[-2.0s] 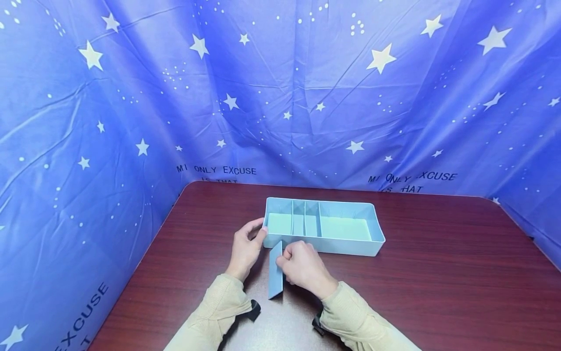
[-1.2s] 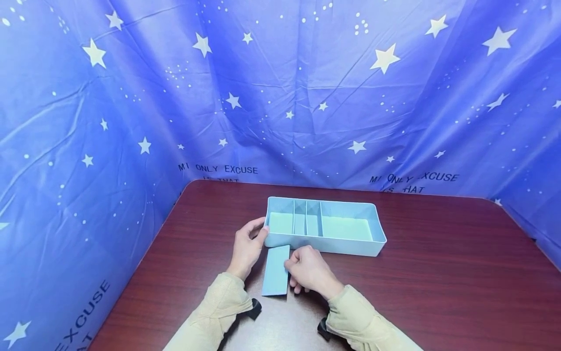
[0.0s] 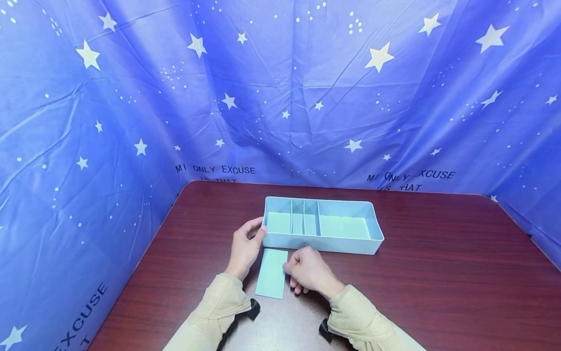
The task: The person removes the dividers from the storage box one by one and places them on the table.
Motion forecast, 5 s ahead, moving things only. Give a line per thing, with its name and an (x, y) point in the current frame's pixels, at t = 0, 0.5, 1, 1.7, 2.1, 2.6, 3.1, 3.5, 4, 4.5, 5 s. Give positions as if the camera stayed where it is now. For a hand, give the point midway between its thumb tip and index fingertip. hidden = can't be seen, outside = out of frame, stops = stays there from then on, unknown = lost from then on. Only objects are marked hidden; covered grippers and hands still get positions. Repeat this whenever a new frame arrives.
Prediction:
right hand: (294, 273) (304, 248) (318, 224) (324, 206) (326, 207) (326, 211) (323, 217) stops

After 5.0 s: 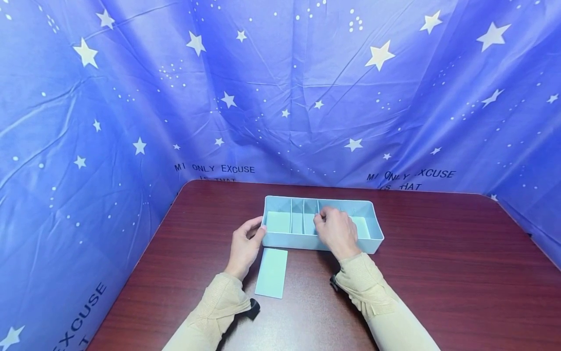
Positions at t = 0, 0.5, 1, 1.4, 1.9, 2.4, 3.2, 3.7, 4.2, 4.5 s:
right hand: (326, 219) (326, 218) (326, 217) (327, 217) (327, 216) (327, 214) (331, 211) (334, 207) stops

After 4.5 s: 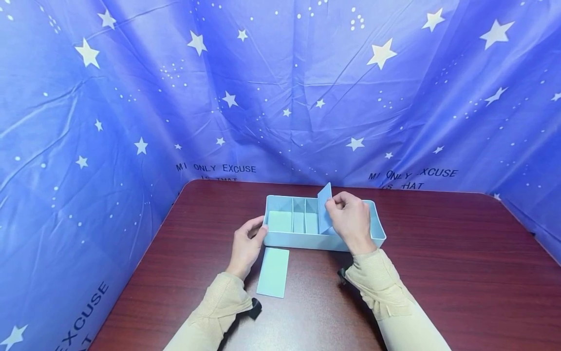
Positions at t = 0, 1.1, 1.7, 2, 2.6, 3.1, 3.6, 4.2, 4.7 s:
light blue plastic divider: (325, 208) (317, 210) (310, 215) (308, 219) (306, 229) (313, 235) (315, 247) (312, 265) (308, 271)
right hand: (338, 203) (332, 207) (327, 214) (325, 217) (323, 227) (331, 234) (334, 246) (331, 261) (325, 268)

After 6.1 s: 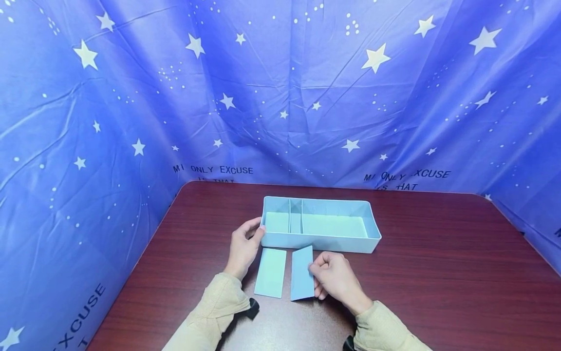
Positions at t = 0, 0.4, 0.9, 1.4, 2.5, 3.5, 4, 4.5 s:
right hand: (320, 271) (323, 272) (327, 274) (327, 276) (318, 272) (316, 243) (317, 231) (317, 220)

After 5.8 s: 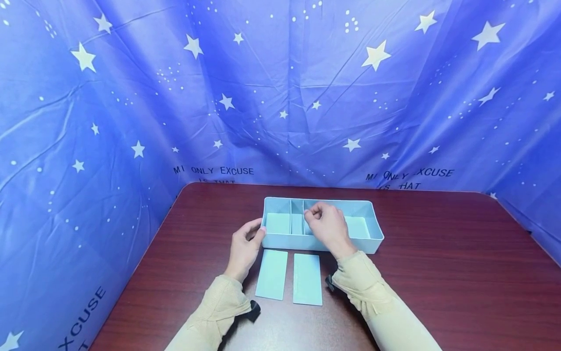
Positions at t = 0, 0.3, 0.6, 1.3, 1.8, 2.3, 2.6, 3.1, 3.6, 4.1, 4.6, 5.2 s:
right hand: (315, 215) (312, 218) (311, 219) stops

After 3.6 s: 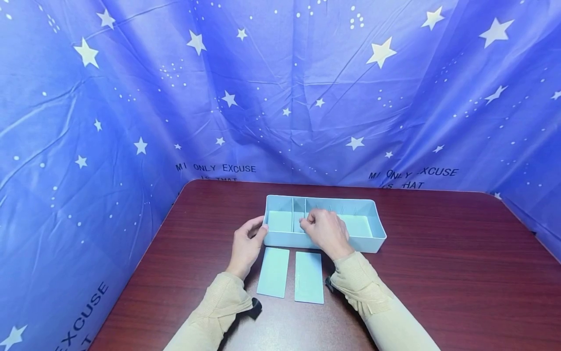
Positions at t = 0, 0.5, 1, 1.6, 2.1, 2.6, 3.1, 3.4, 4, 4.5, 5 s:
right hand: (312, 225) (315, 224) (314, 224) (313, 222) (314, 221) (314, 219) (315, 217) (316, 216) (317, 213) (319, 210) (320, 209)

